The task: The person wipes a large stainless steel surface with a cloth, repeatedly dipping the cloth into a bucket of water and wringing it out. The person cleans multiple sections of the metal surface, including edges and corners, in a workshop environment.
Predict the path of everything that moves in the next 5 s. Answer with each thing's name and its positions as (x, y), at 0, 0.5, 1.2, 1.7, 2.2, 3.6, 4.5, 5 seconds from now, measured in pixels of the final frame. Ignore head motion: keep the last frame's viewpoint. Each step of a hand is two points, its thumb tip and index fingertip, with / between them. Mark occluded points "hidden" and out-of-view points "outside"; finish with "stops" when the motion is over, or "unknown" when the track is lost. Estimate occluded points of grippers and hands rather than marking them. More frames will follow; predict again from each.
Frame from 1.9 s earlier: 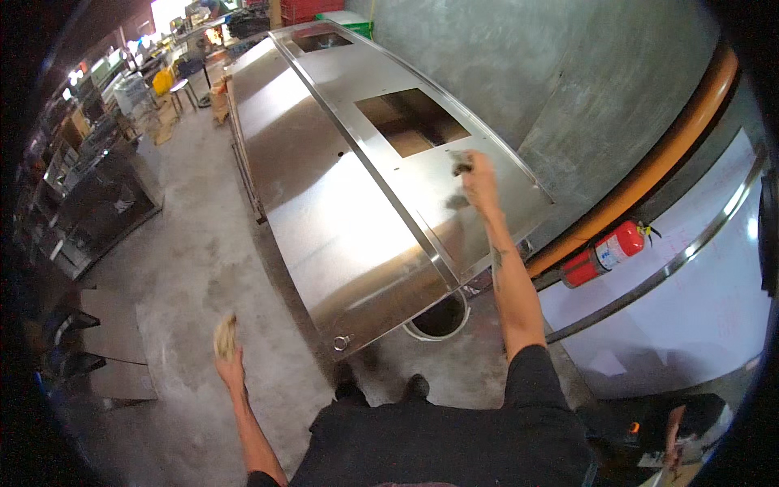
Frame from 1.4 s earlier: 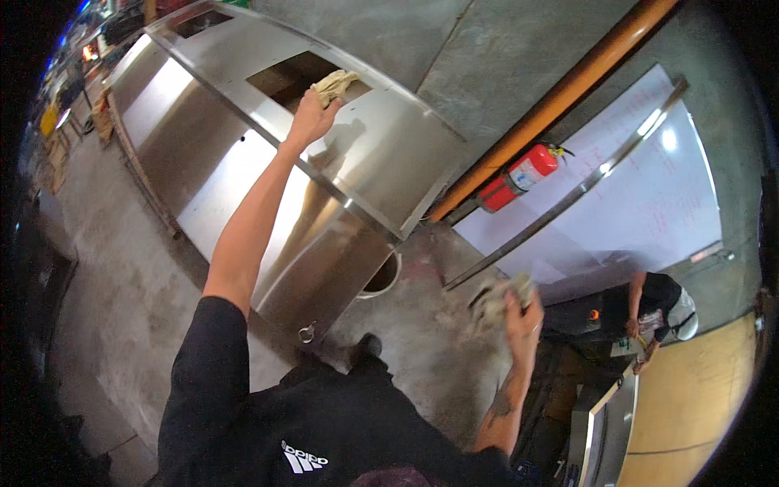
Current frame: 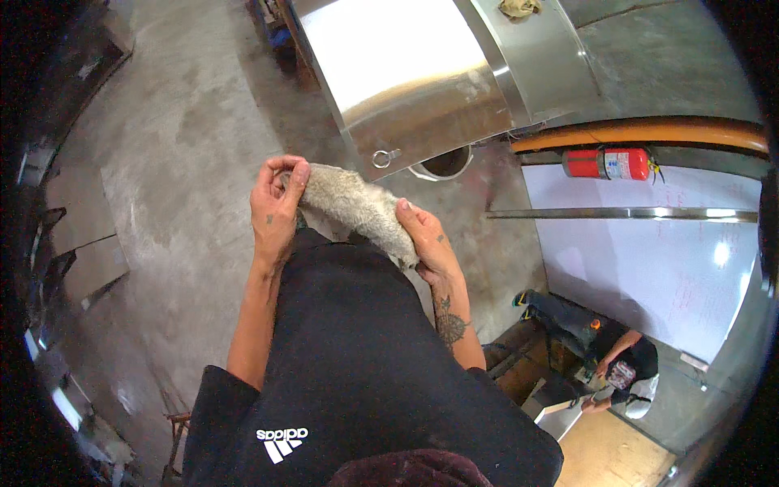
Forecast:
grey cleaning rag: (353, 207) (422, 193) (410, 147) (410, 151) (422, 200) (377, 154) (377, 162) (394, 199)
left hand: (309, 167)/(307, 163) (361, 238)/(375, 227) (254, 244)/(258, 239) (359, 174)/(355, 155) (380, 168)/(377, 147) (245, 239)/(246, 238) (239, 252)/(237, 250) (233, 266)/(232, 267)
right hand: (396, 206)/(385, 213) (410, 188)/(417, 182) (401, 171)/(405, 159) (404, 171)/(407, 159) (413, 214)/(417, 206) (380, 175)/(379, 158) (381, 180)/(379, 164) (388, 220)/(393, 207)

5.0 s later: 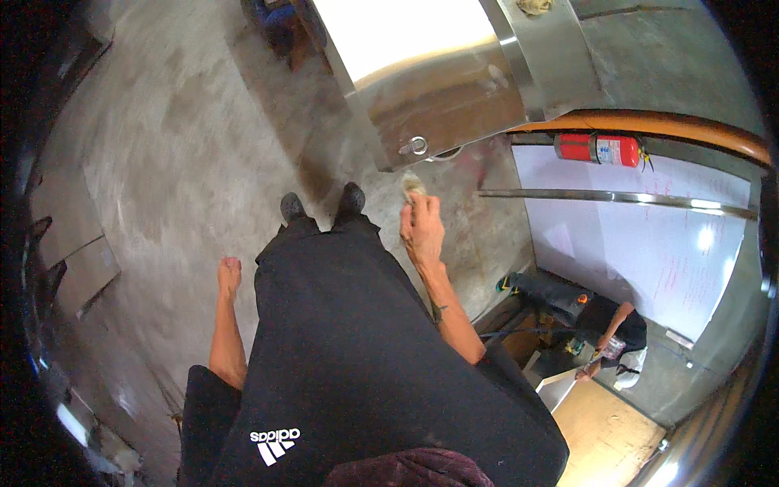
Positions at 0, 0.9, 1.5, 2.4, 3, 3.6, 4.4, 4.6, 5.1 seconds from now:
grey cleaning rag: (413, 186) (221, 70) outside hidden hidden hidden hidden hidden hidden
left hand: (237, 257)/(235, 258) (205, 78)/(214, 68) unknown
right hand: (407, 207)/(411, 194) (213, 71)/(215, 69) outside unknown

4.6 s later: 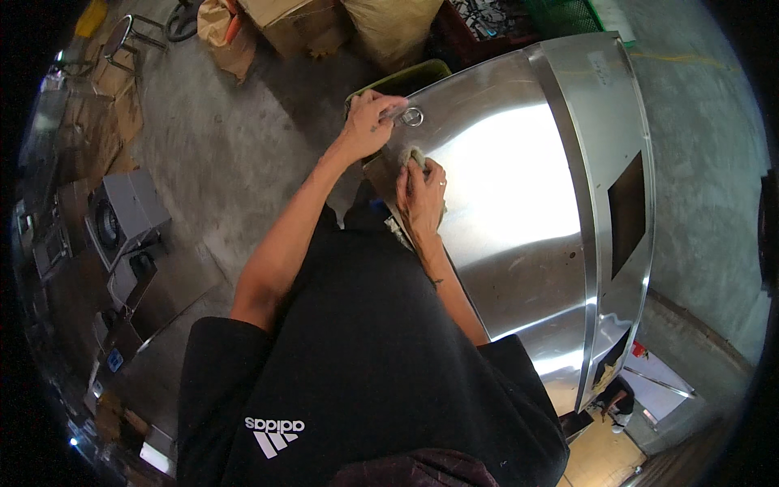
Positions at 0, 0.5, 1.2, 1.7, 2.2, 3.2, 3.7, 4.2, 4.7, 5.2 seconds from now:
grey cleaning rag: (415, 159) (398, 131) (394, 124) (427, 154) (446, 181) (542, 99) (553, 70) (551, 92) (544, 74) (576, 97)
hinged metal ring: (414, 116) (411, 117) (411, 117) (411, 117) (392, 114) (409, 124) stops
left hand: (382, 121)/(403, 99) (307, 178)/(318, 151) (299, 195)/(309, 170) (350, 132)/(369, 108) (372, 87)/(397, 86) (512, 90)/(529, 89) (445, 63)/(468, 64) (441, 60)/(468, 60) (436, 57)/(459, 57) (422, 50)/(442, 51)
right hand: (404, 174)/(411, 159) (395, 152)/(395, 134) (393, 145)/(391, 126) (415, 174)/(424, 158) (434, 193)/(443, 182) (545, 84)/(547, 90) (546, 71)/(559, 64) (548, 86)/(563, 87) (537, 67)/(554, 69) (568, 87)/(584, 95)

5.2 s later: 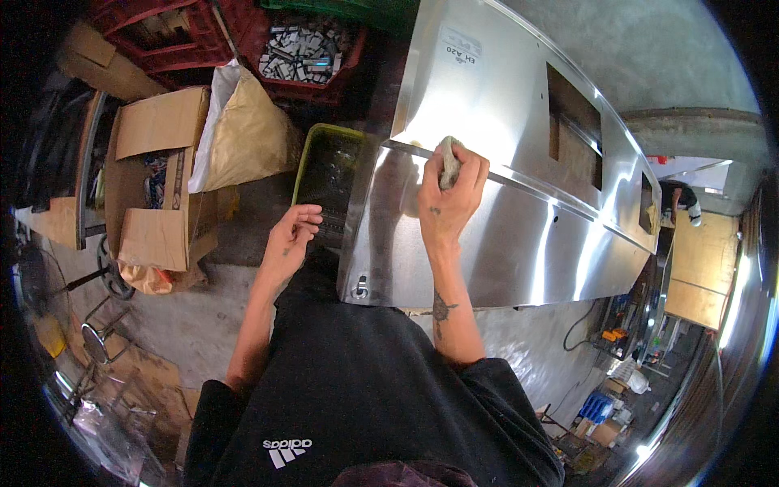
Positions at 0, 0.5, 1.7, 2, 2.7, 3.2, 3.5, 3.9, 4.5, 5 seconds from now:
grey cleaning rag: (448, 161) (460, 112) (472, 111) (467, 133) (472, 78) (476, 89) (479, 36) (474, 98) (473, 31) (480, 44)
left hand: (306, 226)/(317, 209) (360, 171)/(357, 164) (352, 175)/(344, 170) (355, 171)/(346, 167) (356, 174)/(348, 168) (356, 181)/(350, 177) (355, 180)/(349, 174) (354, 181)/(346, 177) (355, 183)/(350, 179) (353, 187)/(348, 184)
right hand: (434, 158)/(452, 149) (455, 117)/(462, 96) (413, 83)/(417, 71) (406, 120)/(406, 106) (418, 39)/(423, 33) (421, 55)/(421, 46) outside (417, 77)/(417, 63) outside (429, 6)/outside

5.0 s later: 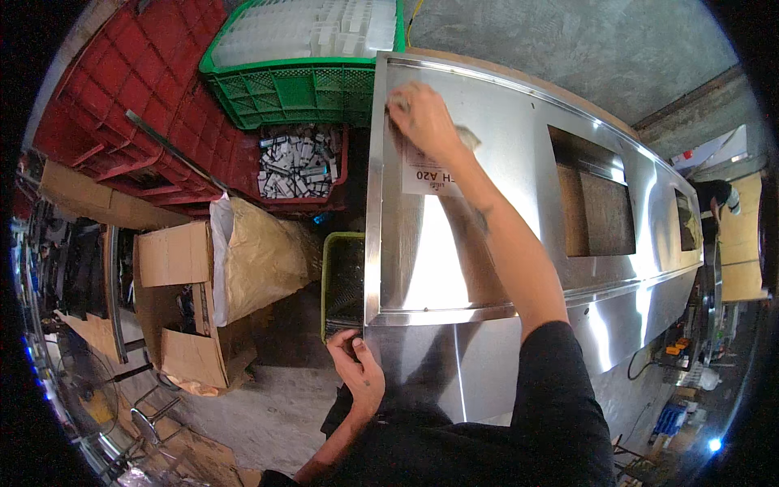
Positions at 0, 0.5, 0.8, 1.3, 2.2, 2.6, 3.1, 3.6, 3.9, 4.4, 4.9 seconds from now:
grey cleaning rag: (463, 138) (460, 129) (467, 133) (447, 99) (445, 84) (436, 79) (412, 61) (449, 73) stops
right hand: (391, 107)/(391, 96) (390, 134)/(388, 122) (392, 110)/(394, 99) (392, 65)/(394, 57) (384, 53)/(390, 45) (378, 47)/(385, 45) (395, 38)/(410, 33) (385, 55)/(388, 50) (384, 58)/(385, 54) (386, 55)/(392, 53) (390, 50)/(396, 51)

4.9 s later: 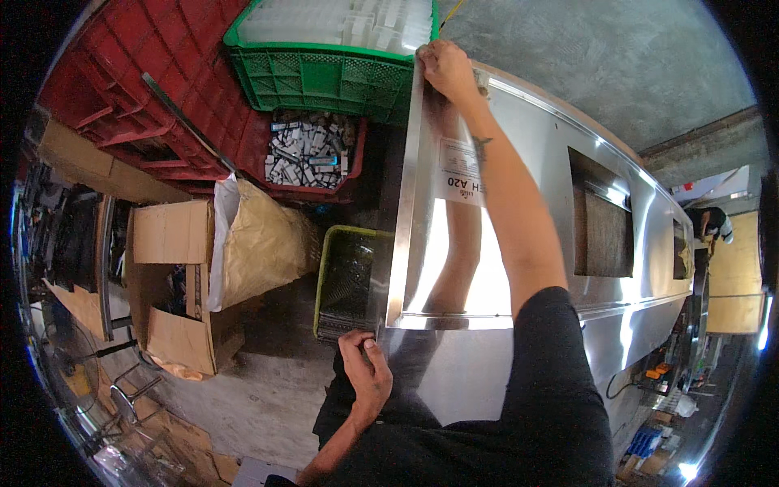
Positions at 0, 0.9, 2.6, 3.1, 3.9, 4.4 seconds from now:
grey cleaning rag: (480, 85) (467, 80) (607, 443) (640, 421) (683, 340) (687, 289)
left hand: (370, 342)/(367, 337) (368, 334)/(365, 329) (603, 445)/(605, 436) (647, 423)/(648, 416) (667, 358)/(668, 355) (665, 338)/(665, 334)
right hand: (424, 51)/(430, 52) (456, 58)/(454, 50) (617, 439)/(617, 435) (637, 431)/(636, 417) (682, 341)/(682, 338) (685, 295)/(686, 291)

